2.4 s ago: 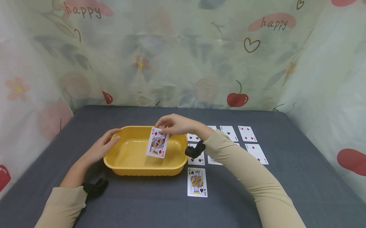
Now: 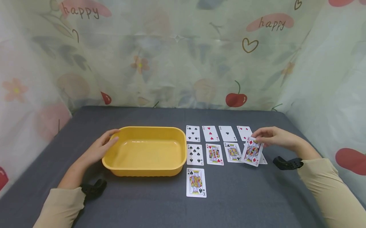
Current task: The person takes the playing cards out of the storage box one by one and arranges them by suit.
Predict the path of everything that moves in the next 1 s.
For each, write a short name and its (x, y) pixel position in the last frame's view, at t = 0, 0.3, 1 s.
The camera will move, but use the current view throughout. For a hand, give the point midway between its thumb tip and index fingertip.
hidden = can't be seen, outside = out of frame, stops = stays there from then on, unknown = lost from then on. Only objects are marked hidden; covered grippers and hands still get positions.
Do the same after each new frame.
queen of diamonds playing card: (252, 152) (260, 163) (268, 178)
right hand: (251, 139) (257, 149) (260, 162)

